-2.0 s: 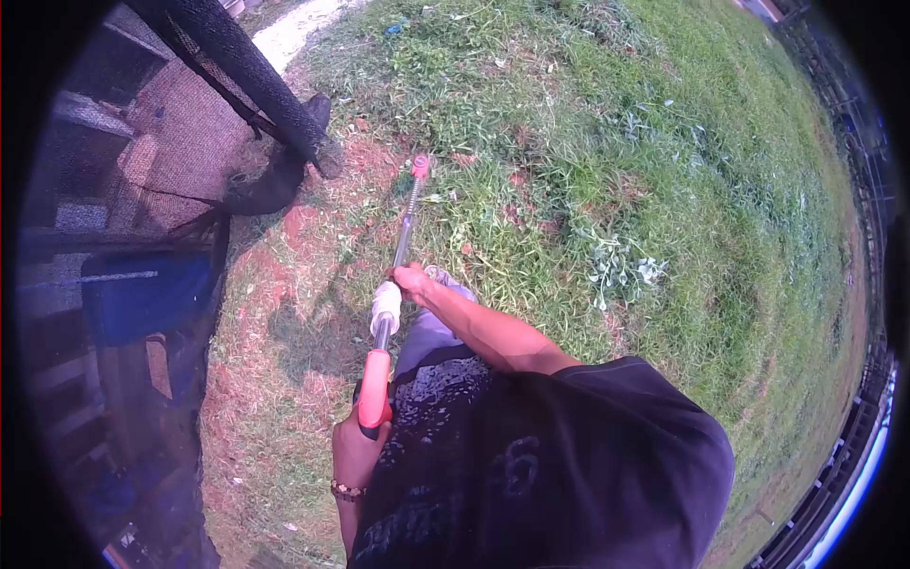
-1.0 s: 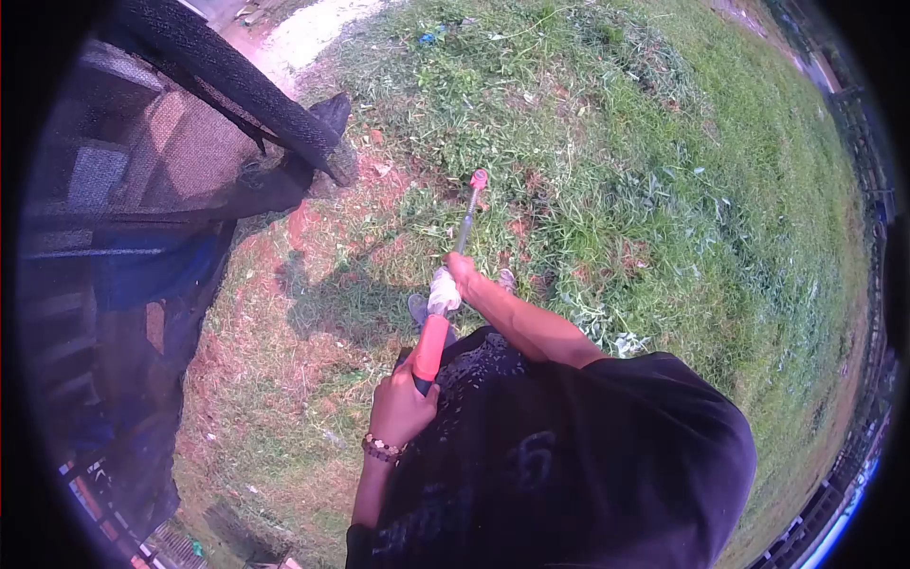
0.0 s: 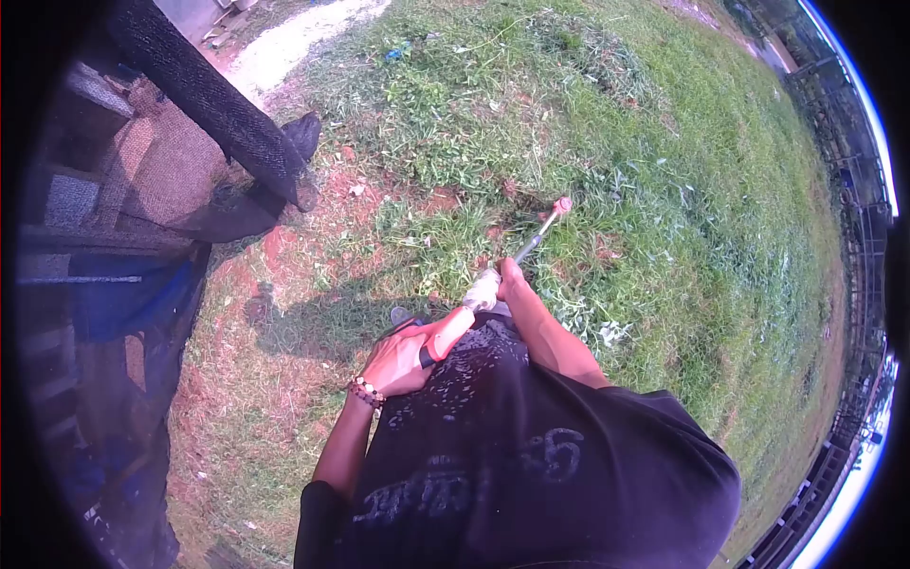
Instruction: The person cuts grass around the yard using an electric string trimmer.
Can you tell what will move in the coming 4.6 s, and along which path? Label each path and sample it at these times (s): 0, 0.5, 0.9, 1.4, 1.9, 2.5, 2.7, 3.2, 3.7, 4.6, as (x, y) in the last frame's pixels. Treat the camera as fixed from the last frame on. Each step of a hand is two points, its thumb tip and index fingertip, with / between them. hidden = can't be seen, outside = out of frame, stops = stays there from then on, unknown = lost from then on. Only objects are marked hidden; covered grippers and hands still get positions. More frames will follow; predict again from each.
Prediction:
red electric string trimmer: (482, 290) (511, 308) (490, 302) (400, 305) (461, 289) (444, 288) (466, 274) (458, 285) (454, 282) (478, 273)
left hand: (436, 359)/(445, 323) (433, 335)/(447, 311) (413, 342)/(426, 315) (376, 396)/(367, 375) (430, 358)/(423, 349) (421, 370)/(417, 358) (435, 360)/(431, 344) (414, 380)/(408, 359) (425, 370)/(421, 349) (452, 352)/(450, 339)
right hand: (492, 259)/(490, 261) (545, 287)/(543, 290) (521, 279)/(520, 279) (399, 280)/(397, 280) (460, 268)/(457, 269) (438, 264)/(436, 266) (464, 246)/(463, 250) (464, 256)/(462, 260) (449, 258)/(448, 259) (469, 249)/(466, 251)

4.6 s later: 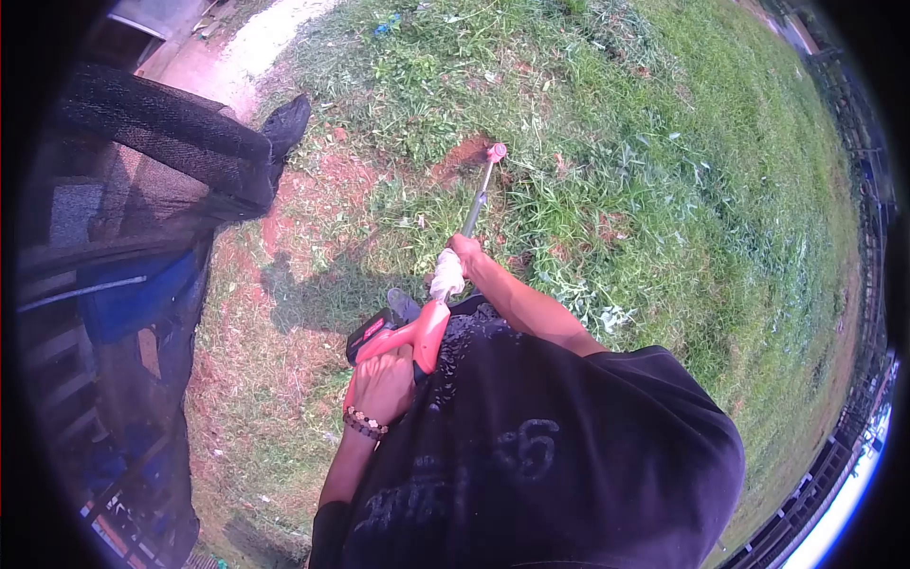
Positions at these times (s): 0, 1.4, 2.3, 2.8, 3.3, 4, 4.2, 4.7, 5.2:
red electric string trimmer: (446, 276) (515, 257) (475, 276) (514, 250) (444, 285) (476, 265) (463, 267) (474, 264) (494, 254)
left hand: (404, 371)/(402, 358) (469, 326)/(467, 313) (438, 366)/(432, 343) (488, 320)/(479, 303) (433, 428)/(417, 413) (443, 400)/(431, 377) (439, 388)/(439, 371) (458, 374)/(453, 359) (469, 363)/(469, 346)
right hand: (446, 243)/(444, 244) (513, 229)/(508, 229) (476, 245)/(472, 248) (511, 222)/(508, 224) (440, 248)/(438, 254) (467, 232)/(466, 235) (452, 234)/(452, 238) (462, 237)/(461, 237) (483, 228)/(482, 229)

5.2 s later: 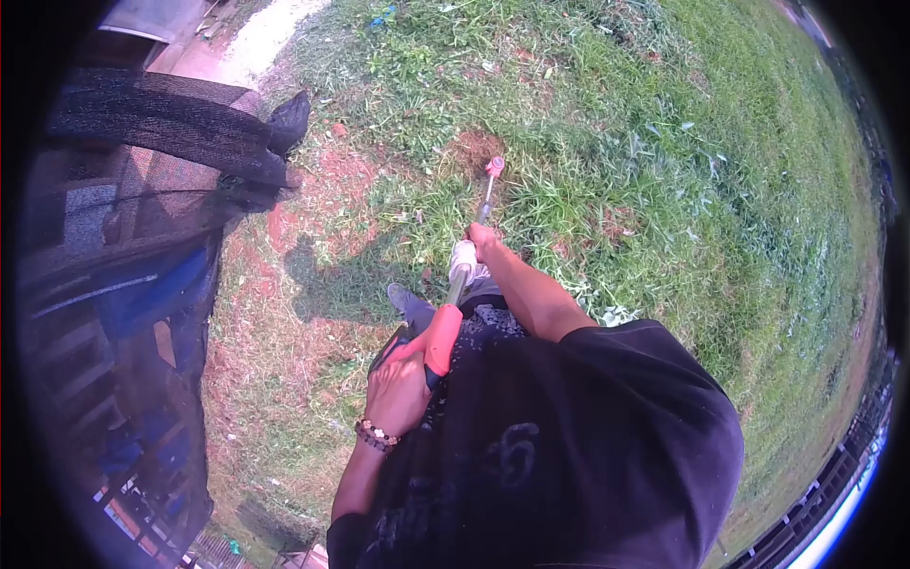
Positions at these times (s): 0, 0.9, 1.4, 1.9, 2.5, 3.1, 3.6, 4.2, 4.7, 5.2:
red electric string trimmer: (462, 263) (478, 253) (494, 201) (530, 119) (630, 11) (639, 2) (658, 8) (600, 60) (704, 55) (693, 60)
left hand: (414, 382)/(415, 364) (419, 354)/(417, 339) (383, 251)/(394, 230) (391, 85)/(418, 76) outside outside unknown
right hand: (464, 230)/(463, 232) (483, 224)/(477, 223) (519, 188)/(517, 189) (566, 141)/(564, 145) (643, 68)/(641, 67) (615, 71)/(612, 65) (600, 72)/(601, 71) (618, 68)/(619, 68) (714, 62)/(706, 64) (766, 36)/(760, 42)

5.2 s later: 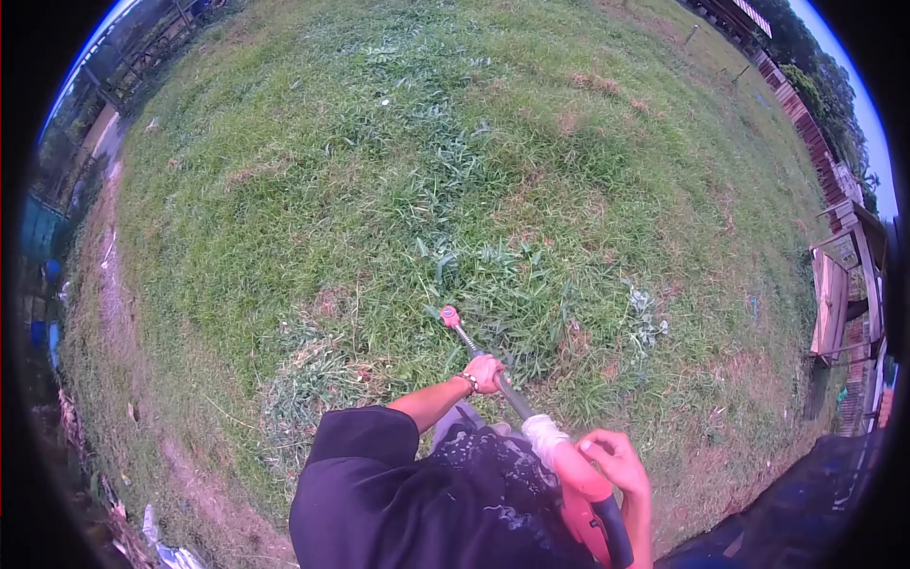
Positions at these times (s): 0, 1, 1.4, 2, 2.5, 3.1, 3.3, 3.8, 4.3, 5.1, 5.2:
red electric string trimmer: (545, 437) (606, 542) (587, 554) (583, 482) (611, 509) (577, 474) (561, 454) (605, 465) (555, 427) (592, 411) (583, 407)
left hand: (509, 383)/(493, 378) (573, 485)/(573, 473) (578, 515)/(585, 514) (552, 458)/(560, 453) (591, 491)/(597, 488) (542, 447)/(548, 444) (529, 434)/(528, 423) (585, 447)/(586, 439) (533, 411)/(532, 403) (592, 388)/(585, 382) (568, 371)/(577, 391)
right hand: (585, 452)/(577, 443) outside outside outside/(595, 565) outside outside/(598, 552) (595, 550)/(602, 524) (604, 558)/(610, 548) (587, 512)/(594, 498) (579, 486)/(587, 469) (578, 480)/(587, 463)

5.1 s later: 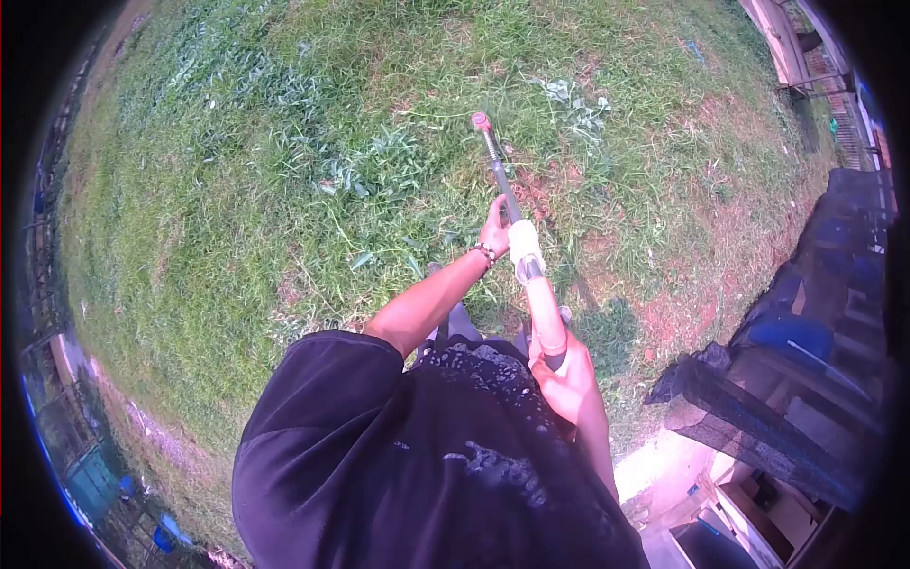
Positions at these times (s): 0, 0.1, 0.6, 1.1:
red electric string trimmer: (525, 250) (517, 249) (472, 269) (484, 233)
left hand: (523, 218)/(516, 214) (493, 212)/(520, 225) (454, 237)/(462, 247) (482, 195)/(485, 204)
right hand: (535, 362)/(540, 333) (532, 354)/(537, 324) (520, 356)/(519, 353) (491, 332)/(495, 325)

